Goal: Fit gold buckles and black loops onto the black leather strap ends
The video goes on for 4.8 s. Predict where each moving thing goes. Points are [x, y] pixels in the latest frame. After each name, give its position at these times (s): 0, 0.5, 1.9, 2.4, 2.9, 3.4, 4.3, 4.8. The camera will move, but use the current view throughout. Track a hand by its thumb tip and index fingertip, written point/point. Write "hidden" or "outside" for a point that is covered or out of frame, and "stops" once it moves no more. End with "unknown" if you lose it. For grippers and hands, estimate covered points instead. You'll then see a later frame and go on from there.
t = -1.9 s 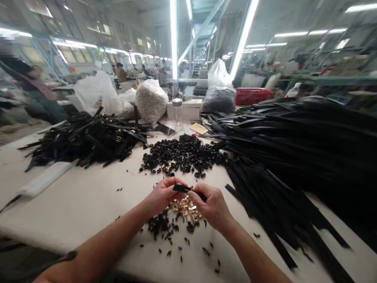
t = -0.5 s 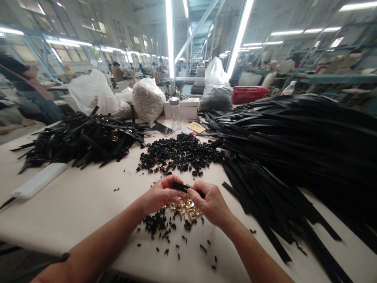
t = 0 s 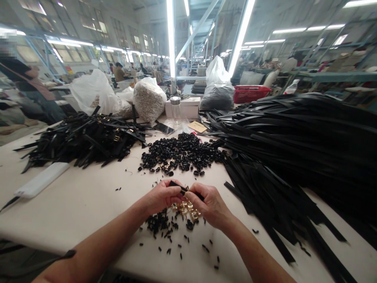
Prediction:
short black leather strap: [186, 190] [186, 193] [188, 188] [185, 202] [184, 198] [187, 190] [193, 168] [173, 174]
left hand: [184, 190]/[181, 190] [181, 192]/[179, 190] [181, 190]/[190, 190] [187, 197]/[187, 193] [186, 197]/[183, 195] [185, 191]/[181, 192] [191, 192]/[190, 197] [184, 189]/[184, 189]
right hand: [187, 194]/[191, 203] [186, 196]/[189, 203] [191, 186]/[195, 196] [186, 197]/[190, 207] [189, 199]/[193, 207] [195, 186]/[192, 185] [191, 184]/[186, 184] [183, 193]/[182, 200]

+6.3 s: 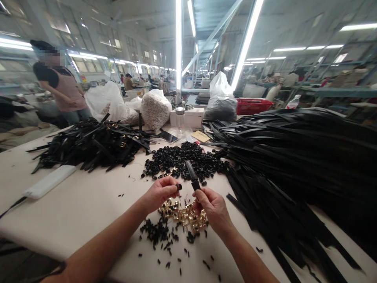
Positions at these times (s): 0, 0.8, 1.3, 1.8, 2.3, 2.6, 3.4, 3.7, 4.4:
short black leather strap: [194, 178] [228, 164] [224, 167] [194, 174] [186, 179] [186, 181] [189, 186] [187, 185] [187, 181]
small black loop: [179, 187] hidden hidden [188, 187] [187, 188] [188, 188] [191, 197] [189, 193] [191, 197]
left hand: [178, 186]/[175, 187] [196, 209]/[199, 210] [211, 207]/[211, 211] [187, 185]/[182, 188] [187, 190]/[183, 190] [189, 195]/[186, 188] [189, 196]/[188, 196] [188, 193]/[187, 191] [188, 200]/[191, 199]
right hand: [196, 189]/[194, 197] [227, 173]/[222, 180] [220, 176]/[219, 187] [197, 191]/[198, 201] [193, 195]/[196, 206] [195, 198]/[201, 208] [194, 199]/[196, 209] [194, 200]/[198, 210] [192, 202]/[188, 205]

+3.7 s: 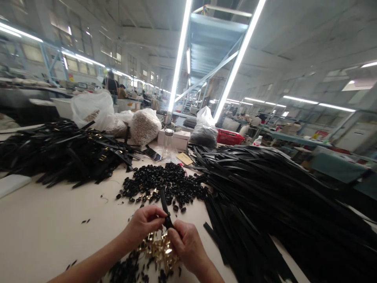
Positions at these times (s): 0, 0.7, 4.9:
short black leather strap: [166, 211] [167, 207] [72, 128]
left hand: [166, 221]/[165, 219] [165, 229]/[168, 228] [55, 127]/[60, 129]
right hand: [171, 229]/[174, 242] [168, 232]/[164, 235] unknown

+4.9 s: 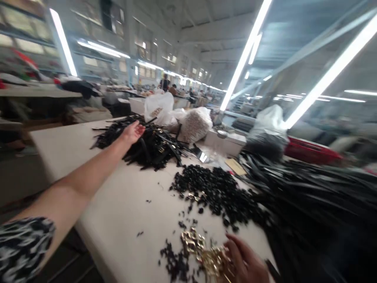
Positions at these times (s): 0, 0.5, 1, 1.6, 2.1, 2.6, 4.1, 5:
short black leather strap: hidden outside [273, 276] [235, 263] [236, 265] [236, 260] [241, 271] [242, 260]
left hand: [138, 122]/[141, 124] [204, 202]/[205, 197] [210, 216]/[210, 213] [219, 238]/[217, 226] [221, 243]/[221, 236] [214, 225]/[213, 230] [220, 248]/[220, 232] [211, 233]/[213, 237]

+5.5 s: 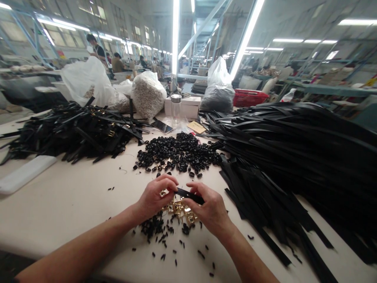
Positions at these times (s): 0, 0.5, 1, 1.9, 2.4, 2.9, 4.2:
short black leather strap: [198, 200] [195, 202] [193, 202] [221, 187] [215, 188] [207, 197] [194, 189]
small black loop: hidden hidden hidden [190, 171] [190, 174] [182, 187] [179, 184]
left hand: [173, 191]/[176, 193] [179, 191]/[180, 186] [178, 191]/[182, 181] [188, 175]/[188, 175] [193, 176]/[190, 177] [185, 185]/[185, 184] [186, 188]/[185, 188]
right hand: [186, 198]/[186, 186] [183, 202]/[181, 196] [183, 201]/[181, 195] [211, 179]/[213, 184] [206, 181]/[207, 186] [194, 189]/[197, 196] [196, 190]/[199, 196]

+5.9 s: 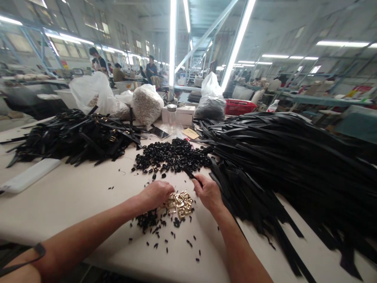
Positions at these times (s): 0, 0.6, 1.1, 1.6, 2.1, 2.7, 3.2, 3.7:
short black leather strap: [197, 183] [190, 183] [189, 191] [190, 194] [190, 192] [184, 192] [185, 191] [189, 188]
gold buckle: [173, 194] [174, 181] [178, 185] [178, 192] [175, 183] [172, 178] [172, 175] [168, 179]
left hand: [172, 192]/[173, 197] [175, 178]/[174, 178] [180, 188]/[179, 181] [181, 191]/[180, 188] [176, 179]/[174, 183] [170, 173]/[171, 176] [171, 175]/[171, 177] [170, 175]/[167, 178]
right hand: [194, 180]/[193, 183] [184, 183]/[184, 185] [180, 185]/[180, 189] [181, 185]/[183, 191] [185, 180]/[182, 187] [180, 189]/[182, 199] [182, 188]/[182, 197] [185, 185]/[185, 194]

